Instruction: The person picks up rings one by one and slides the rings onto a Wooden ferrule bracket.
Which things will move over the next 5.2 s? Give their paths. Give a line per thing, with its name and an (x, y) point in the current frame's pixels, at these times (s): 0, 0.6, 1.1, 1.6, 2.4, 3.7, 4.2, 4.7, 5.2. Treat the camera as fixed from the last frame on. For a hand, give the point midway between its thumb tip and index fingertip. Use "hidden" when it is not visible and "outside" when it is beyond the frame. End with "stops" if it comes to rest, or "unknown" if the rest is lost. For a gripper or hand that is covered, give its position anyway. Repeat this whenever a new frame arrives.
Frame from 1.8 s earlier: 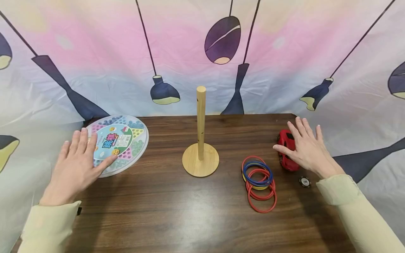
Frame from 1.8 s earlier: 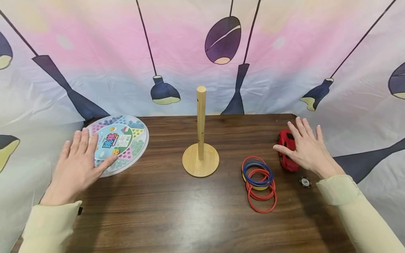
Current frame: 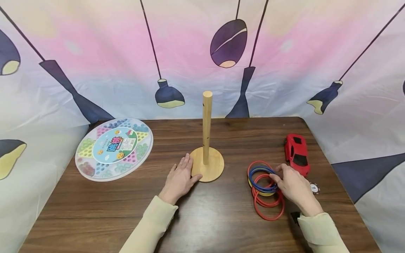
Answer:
blue plastic ring: (264, 180) (264, 180) (263, 181) (263, 180) (262, 166) (224, 111) (214, 107) (208, 118) (209, 143)
right hand: (269, 174) (270, 176) (270, 176) (271, 175) (268, 160) (238, 108) (227, 105) (219, 115) (216, 138)

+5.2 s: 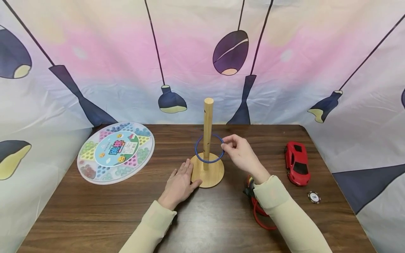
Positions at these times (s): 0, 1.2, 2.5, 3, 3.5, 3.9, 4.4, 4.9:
blue plastic ring: (209, 148) (211, 170) stops
right hand: (217, 143) (216, 166) (218, 165) (248, 163) (265, 183) (266, 187) stops

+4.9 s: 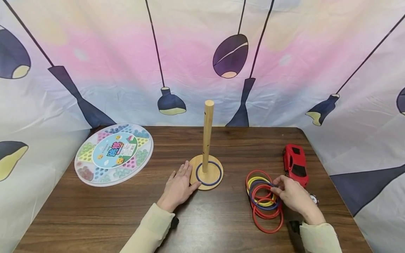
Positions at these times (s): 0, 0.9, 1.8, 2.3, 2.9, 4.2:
blue plastic ring: (265, 195) (261, 184) (252, 152) (243, 138) (222, 127) (221, 112)
right hand: (267, 188) (266, 176) (261, 149) (254, 135) (236, 126) (233, 114)

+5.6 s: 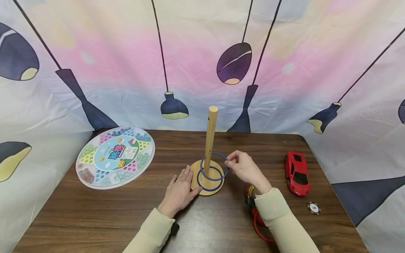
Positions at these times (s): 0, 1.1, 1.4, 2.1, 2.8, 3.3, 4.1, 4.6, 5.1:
blue plastic ring: (215, 166) (211, 177) stops
right hand: (222, 162) (218, 172) (217, 173) (216, 174) (215, 174) (216, 173) (252, 184) (280, 204) (282, 214)

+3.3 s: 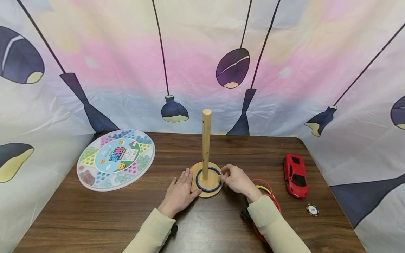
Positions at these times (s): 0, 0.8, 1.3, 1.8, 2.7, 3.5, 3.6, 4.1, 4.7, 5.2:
red plastic ring: (268, 226) (268, 226) (268, 226) (268, 226) (267, 226) (267, 227) (266, 227) (264, 225) (265, 210) (260, 197)
right hand: (215, 174) (251, 185) (278, 205) (281, 215) (272, 227) (273, 222) (274, 222) (272, 220) (274, 210) (271, 195)

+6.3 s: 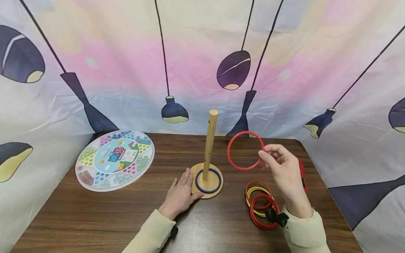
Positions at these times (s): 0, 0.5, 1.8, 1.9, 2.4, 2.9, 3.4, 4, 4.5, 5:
red plastic ring: (246, 151) (230, 131) (209, 143) (209, 146) (206, 171) (208, 179) stops
right hand: (256, 152) (243, 133) (219, 142) (218, 145) (213, 166) (214, 174) (214, 177) stops

